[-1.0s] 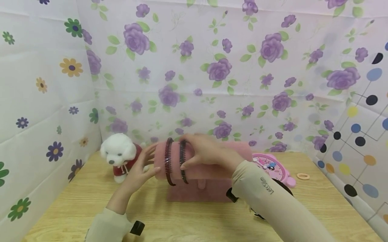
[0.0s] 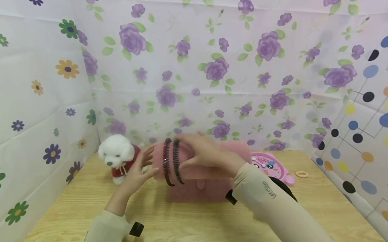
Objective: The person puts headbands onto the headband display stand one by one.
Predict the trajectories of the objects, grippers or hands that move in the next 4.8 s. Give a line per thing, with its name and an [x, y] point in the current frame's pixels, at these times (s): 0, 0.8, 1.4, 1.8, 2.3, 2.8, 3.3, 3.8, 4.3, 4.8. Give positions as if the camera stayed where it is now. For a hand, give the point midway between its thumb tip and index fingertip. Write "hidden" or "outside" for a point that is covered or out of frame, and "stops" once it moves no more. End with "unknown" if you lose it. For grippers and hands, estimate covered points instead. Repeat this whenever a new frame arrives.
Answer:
right hand: [175, 151] [209, 138] [245, 147] [259, 156] [272, 170] [276, 180] [278, 186] [279, 186] [278, 183] [276, 177]

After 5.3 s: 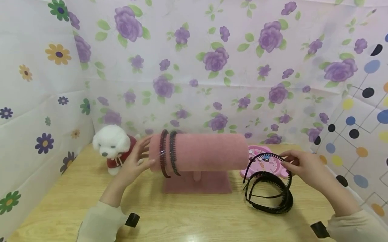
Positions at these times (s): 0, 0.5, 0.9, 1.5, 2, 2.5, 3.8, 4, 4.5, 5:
black toothed headband: [270, 171] [269, 156] [264, 154] [253, 148] [246, 150] [245, 152] [242, 153] [240, 153] [236, 153] [231, 154]
right hand: [274, 159] [268, 142] [258, 137] [245, 133] [237, 135] [236, 137] [234, 147] [232, 148] [229, 147] [224, 148]

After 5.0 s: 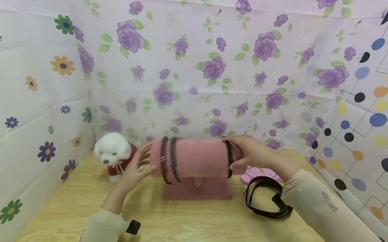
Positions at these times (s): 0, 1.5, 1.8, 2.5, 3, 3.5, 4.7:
black toothed headband: [230, 158] [209, 159] [205, 159] [198, 158] [192, 158] [188, 159] [182, 159]
right hand: [223, 152] [203, 153] [200, 153] [192, 152] [187, 152] [184, 152] [178, 152]

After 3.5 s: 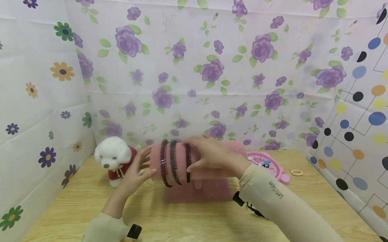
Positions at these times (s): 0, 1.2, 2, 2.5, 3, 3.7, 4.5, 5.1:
right hand: [183, 154] [177, 154] [196, 142] [214, 143] [237, 150] [257, 167] [269, 179] [272, 185]

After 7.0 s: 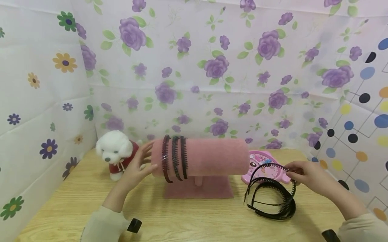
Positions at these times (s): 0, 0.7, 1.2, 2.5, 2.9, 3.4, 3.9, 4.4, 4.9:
black toothed headband: [274, 180] [271, 166] [263, 158] [248, 154] [248, 154] [246, 155] [243, 156] stops
right hand: [279, 170] [271, 155] [257, 146] [238, 142] [239, 144] [235, 144] [232, 142] [235, 142] [233, 149]

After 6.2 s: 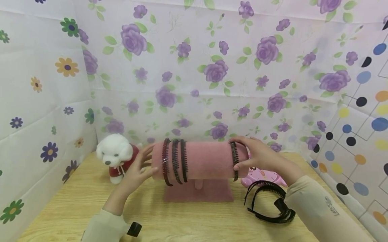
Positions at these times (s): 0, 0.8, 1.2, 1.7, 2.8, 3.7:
black toothed headband: [235, 160] [226, 160] [222, 160] [216, 160] [204, 159] [195, 160]
right hand: [227, 153] [219, 152] [215, 151] [209, 152] [196, 154] [190, 152]

